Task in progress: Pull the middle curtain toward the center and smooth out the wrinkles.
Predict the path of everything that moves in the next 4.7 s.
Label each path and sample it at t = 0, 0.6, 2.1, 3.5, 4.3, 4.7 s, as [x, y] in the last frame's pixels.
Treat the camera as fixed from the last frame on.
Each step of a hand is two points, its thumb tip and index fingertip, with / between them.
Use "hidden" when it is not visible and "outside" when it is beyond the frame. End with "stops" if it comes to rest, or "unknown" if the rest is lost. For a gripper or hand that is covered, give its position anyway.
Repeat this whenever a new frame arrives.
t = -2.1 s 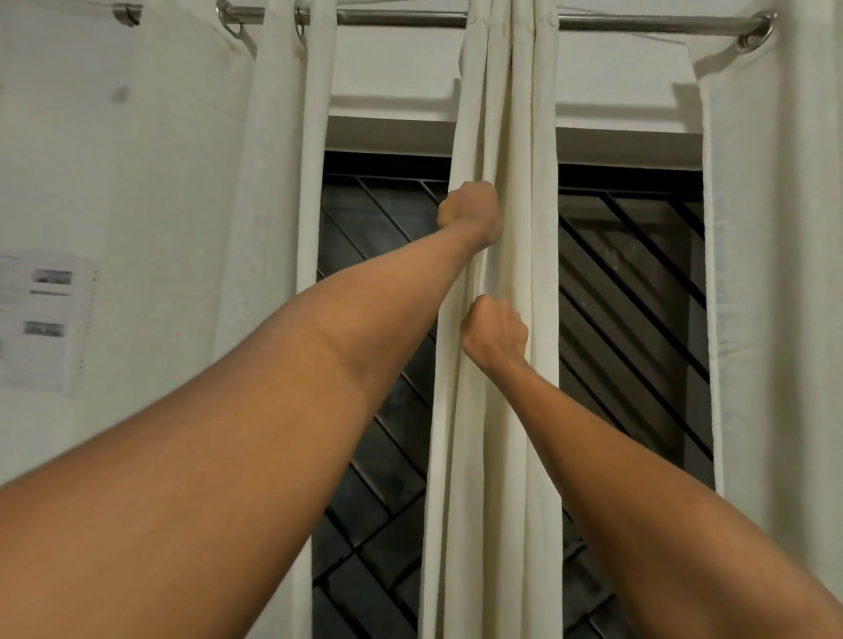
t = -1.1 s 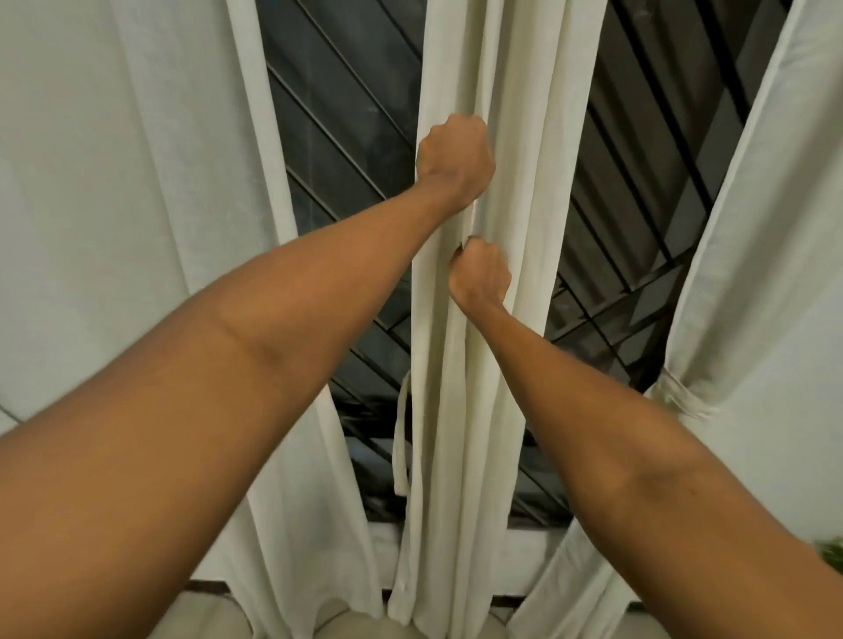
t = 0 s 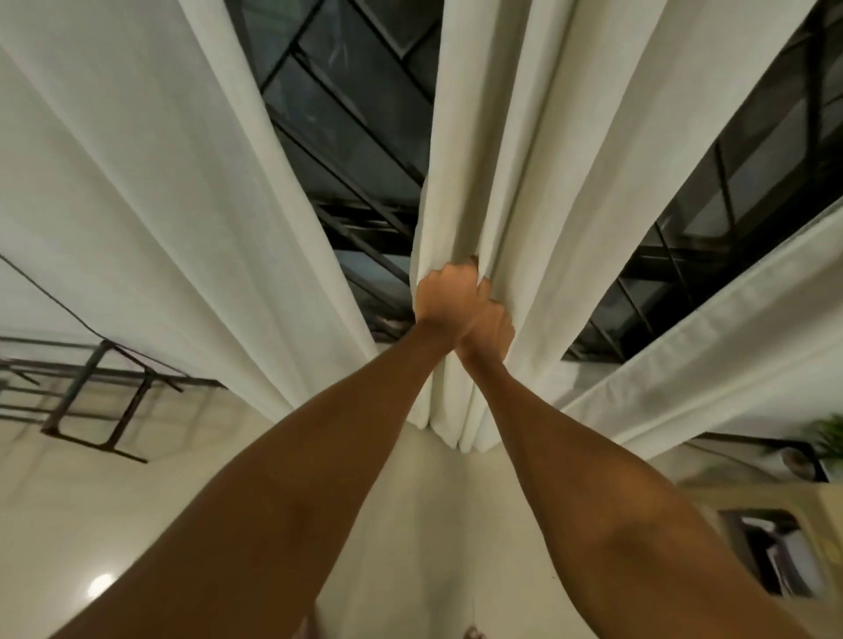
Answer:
cream curtain panel with tie strap: [533, 184] [499, 297] outside hidden hidden hidden
left hand: [485, 270]/[468, 283] [459, 364]/[451, 367] [575, 111]/[526, 144] unknown
right hand: [465, 303]/[467, 308] [448, 383]/[451, 386] [507, 254]/[507, 241] unknown

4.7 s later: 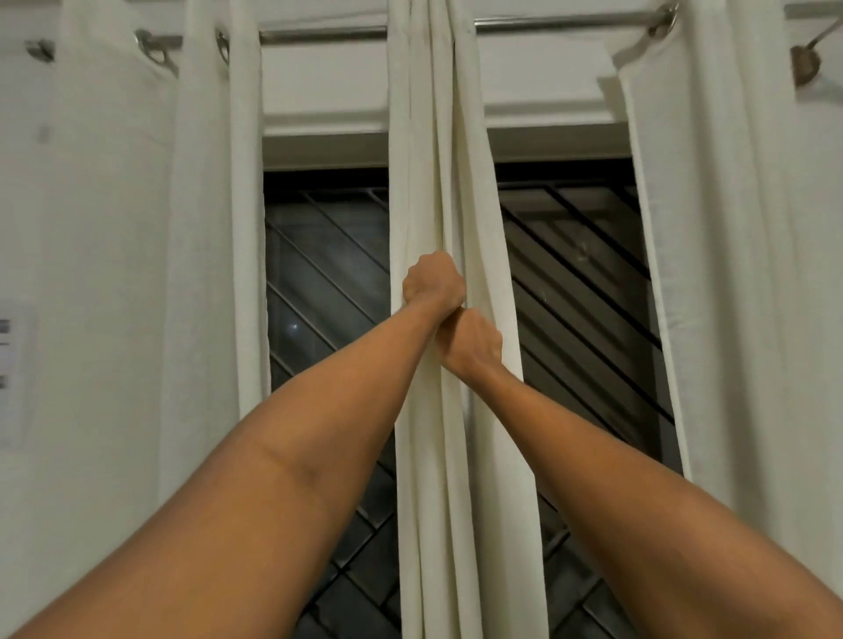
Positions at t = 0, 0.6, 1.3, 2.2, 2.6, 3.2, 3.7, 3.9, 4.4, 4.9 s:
cream curtain panel with tie strap: [461, 435] [473, 563] outside outside outside [470, 509] [454, 359] [453, 325] [450, 321] [464, 328]
left hand: [442, 282]/[449, 289] [464, 446]/[467, 465] outside outside outside [476, 623]/outside [433, 219]/[431, 236] [446, 123]/[444, 150] [472, 76]/[465, 78] [477, 100]/[480, 94]
right hand: [447, 327]/[448, 339] [471, 510]/[468, 519] outside outside outside outside [459, 266]/[472, 281] [481, 196]/[491, 205] [459, 147]/[478, 157] [496, 208]/[492, 218]

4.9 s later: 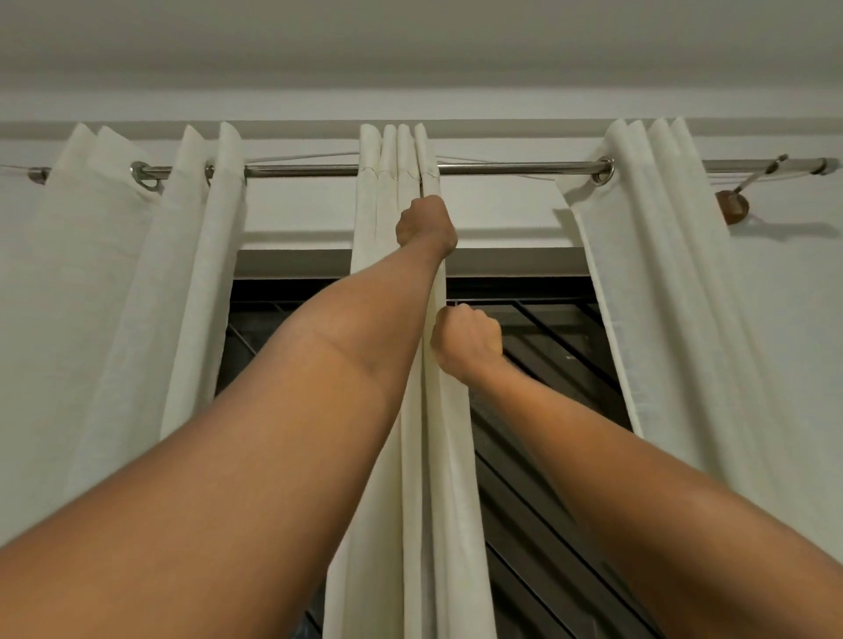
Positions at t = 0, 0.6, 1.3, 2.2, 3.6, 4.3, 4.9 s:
cream curtain panel with tie strap: [421, 461] [404, 560] outside outside outside outside outside
left hand: [435, 232]/[437, 227] [435, 323]/[440, 328] [431, 448]/[431, 467] outside outside unknown
right hand: [453, 331]/[449, 342] [443, 395]/[441, 409] [442, 593]/[439, 604] outside outside unknown

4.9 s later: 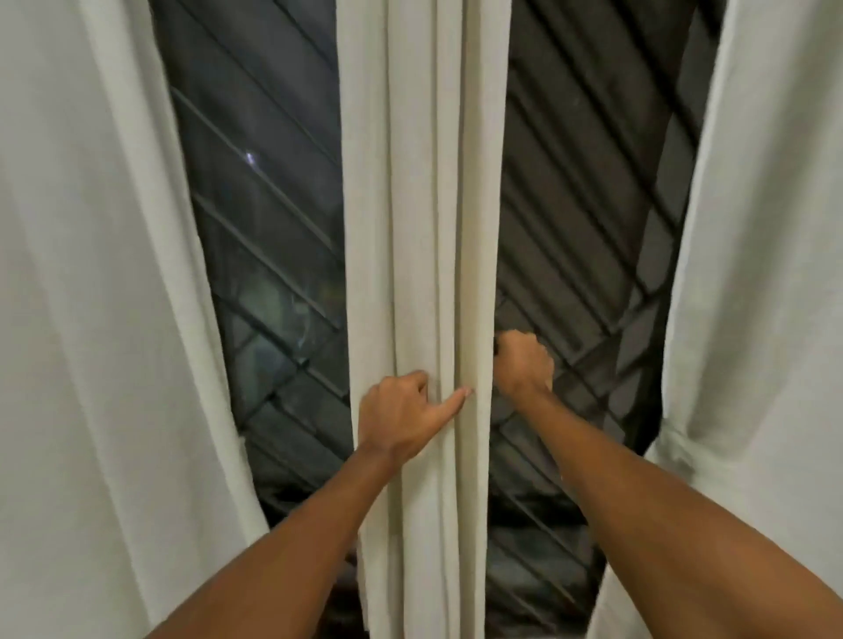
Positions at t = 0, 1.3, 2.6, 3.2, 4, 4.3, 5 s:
cream curtain panel with tie strap: [424, 329] outside [427, 108] [437, 226] [423, 339] [421, 407] [413, 463]
left hand: [466, 377]/[417, 403] outside outside outside [426, 259]/[413, 274] [427, 271]/[416, 273] [461, 290]/[425, 296]
right hand: [499, 348]/[499, 349] outside outside [471, 81]/[468, 77] [450, 286]/[459, 287] [443, 282]/[441, 287] [415, 324]/[418, 330]

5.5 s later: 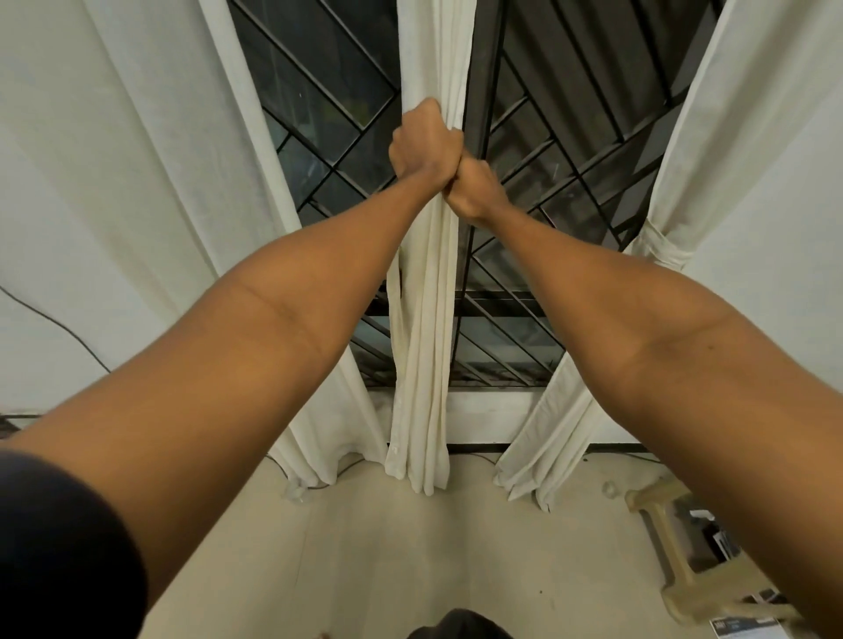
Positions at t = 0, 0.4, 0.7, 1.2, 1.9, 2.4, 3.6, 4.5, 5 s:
cream curtain panel with tie strap: [431, 204] [428, 231] [436, 224] [441, 216] [436, 264] [436, 284] [434, 381] [426, 348] [430, 364]
left hand: [444, 126]/[436, 128] [438, 171]/[425, 155] [440, 187]/[436, 188] [476, 242]/[438, 226] [433, 338]/[431, 336] [440, 358]/[427, 345] [437, 438]/[428, 432] [423, 468]/[423, 461] [412, 456]/[407, 461]
right hand: [447, 180]/[446, 166] [448, 231]/[438, 197] [455, 249]/[444, 211] [450, 302]/[447, 275] [435, 348]/[439, 339] [436, 369]/[442, 360] [436, 439]/[439, 433] [420, 465]/[425, 451] [431, 458]/[433, 444]

